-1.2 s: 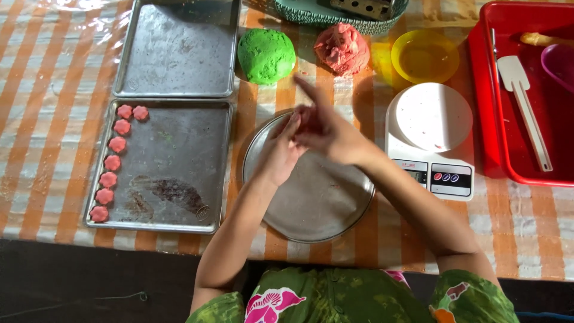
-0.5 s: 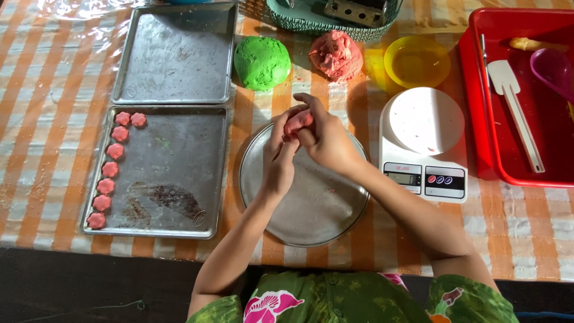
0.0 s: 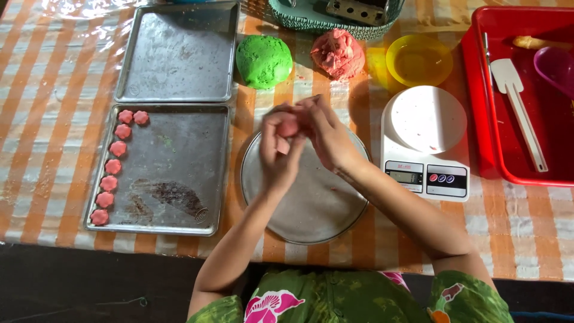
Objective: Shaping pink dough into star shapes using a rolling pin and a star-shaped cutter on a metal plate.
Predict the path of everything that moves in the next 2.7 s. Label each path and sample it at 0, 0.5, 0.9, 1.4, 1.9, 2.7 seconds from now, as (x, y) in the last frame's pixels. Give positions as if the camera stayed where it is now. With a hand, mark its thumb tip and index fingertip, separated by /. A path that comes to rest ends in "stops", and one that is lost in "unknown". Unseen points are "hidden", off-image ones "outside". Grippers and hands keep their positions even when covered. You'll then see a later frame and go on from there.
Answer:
small pink dough ball: (288, 127) (302, 149) (290, 150) (308, 164) (294, 128) (305, 164)
left hand: (302, 128)/(295, 113) (274, 129)/(293, 137) (259, 129)/(270, 115) (291, 141)/(296, 115) (277, 117)/(295, 115) (281, 143)/(293, 136)
right hand: (306, 104)/(296, 110) (312, 109)/(302, 145) (291, 126)/(279, 130) (291, 118)/(307, 156) (286, 133)/(304, 103) (294, 130)/(317, 153)

